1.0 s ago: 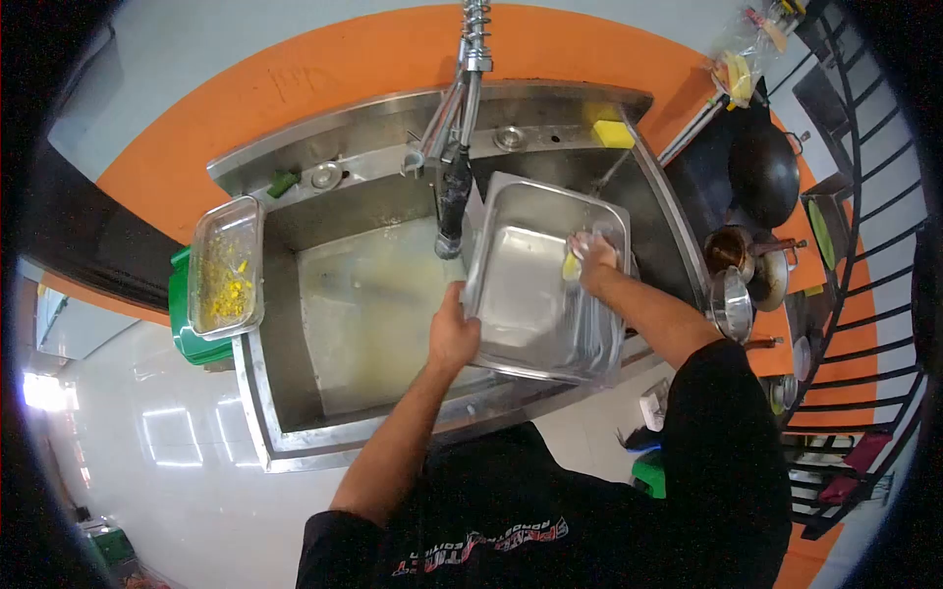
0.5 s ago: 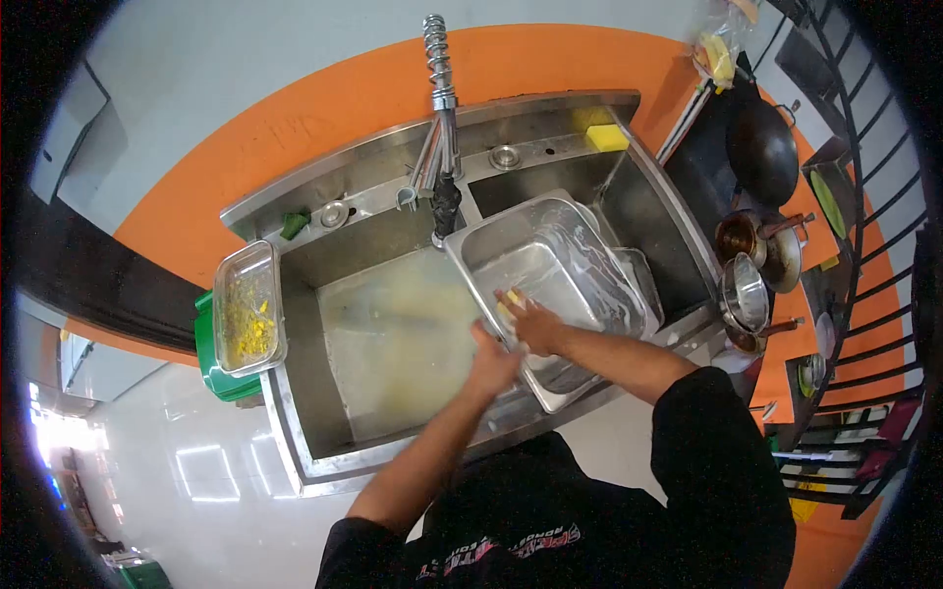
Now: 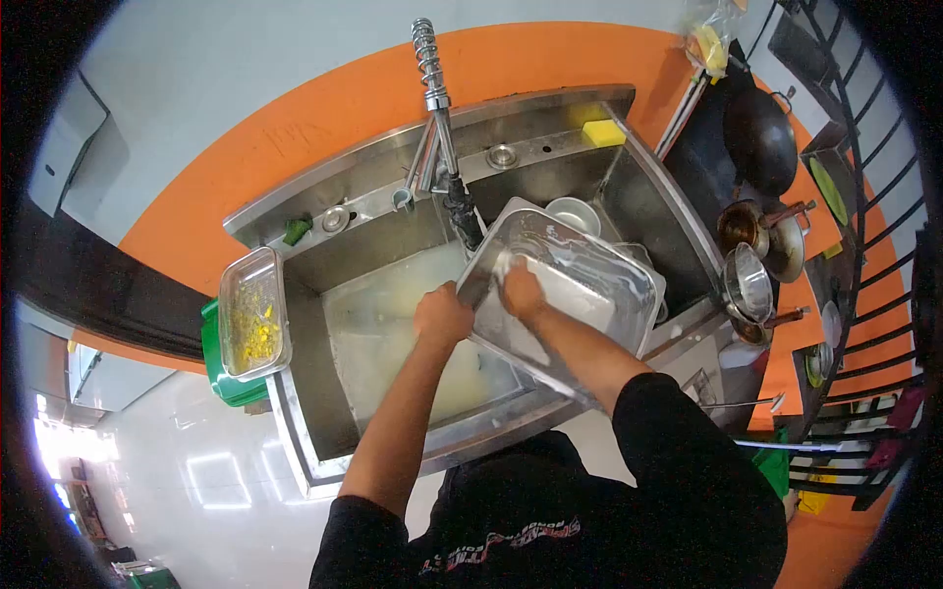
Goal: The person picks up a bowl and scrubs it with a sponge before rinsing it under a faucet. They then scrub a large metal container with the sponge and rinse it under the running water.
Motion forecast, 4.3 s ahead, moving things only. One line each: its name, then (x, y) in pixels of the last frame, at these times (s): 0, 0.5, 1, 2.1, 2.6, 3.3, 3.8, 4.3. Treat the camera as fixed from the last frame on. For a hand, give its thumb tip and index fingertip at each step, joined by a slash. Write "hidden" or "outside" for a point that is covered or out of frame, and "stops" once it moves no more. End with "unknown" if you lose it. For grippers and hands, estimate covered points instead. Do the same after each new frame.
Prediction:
large steel food pan: (561, 302) (561, 286) (557, 272) (546, 267) (545, 269) (544, 270) (544, 278) (505, 337)
soapy yellow sponge: (508, 268) (498, 232) (471, 223) (556, 253) (603, 315) (601, 296) (601, 298) (541, 237)
left hand: (461, 306)/(450, 294) (460, 307)/(455, 288) (466, 317)/(455, 296) (470, 316)/(459, 294) (463, 312)/(456, 292) (461, 315)/(453, 296) (464, 268)/(446, 248) (421, 310)/(411, 340)
right hand: (507, 284)/(510, 276) (483, 240)/(488, 241) (466, 230)/(478, 217) (559, 252)/(556, 246) (612, 313)/(608, 305) (614, 300)/(610, 290) (616, 301)/(603, 279) (550, 239)/(536, 213)

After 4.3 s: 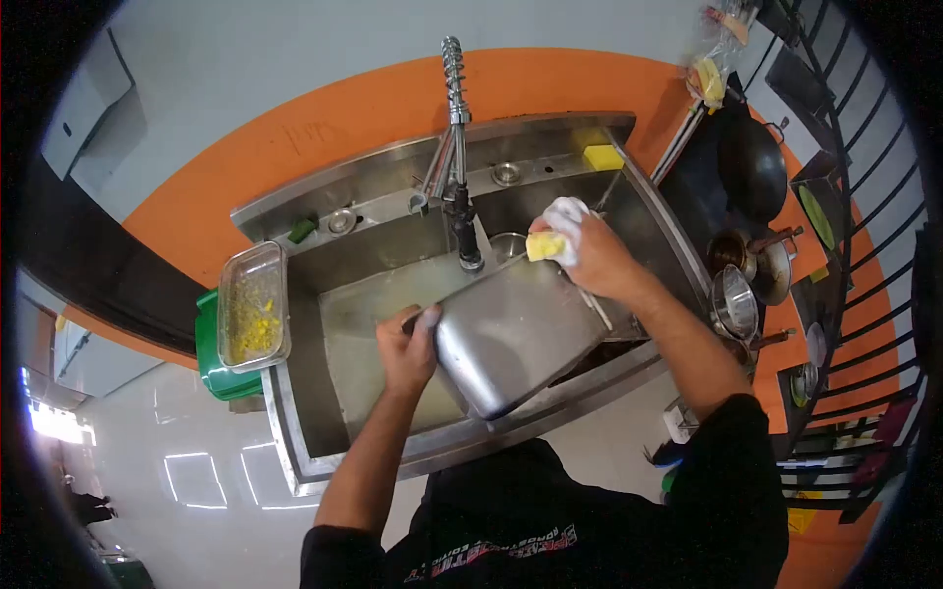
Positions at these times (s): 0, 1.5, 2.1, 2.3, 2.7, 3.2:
large steel food pan: (513, 333) (510, 303) (509, 301) (512, 301) (495, 300) (493, 293)
soapy yellow sponge: (548, 244) (527, 235) (535, 225) (554, 218) (538, 246) (564, 243)
left hand: (437, 303)/(424, 332) (443, 324)/(441, 348) (441, 328)/(439, 351) (436, 325)/(435, 351) (421, 322)/(422, 348) (417, 325)/(419, 347)
right hand: (556, 247)/(545, 223) (527, 240)/(535, 219) (535, 232)/(545, 217) (546, 235)/(557, 229) (544, 270)/(549, 249) (547, 268)/(557, 234)

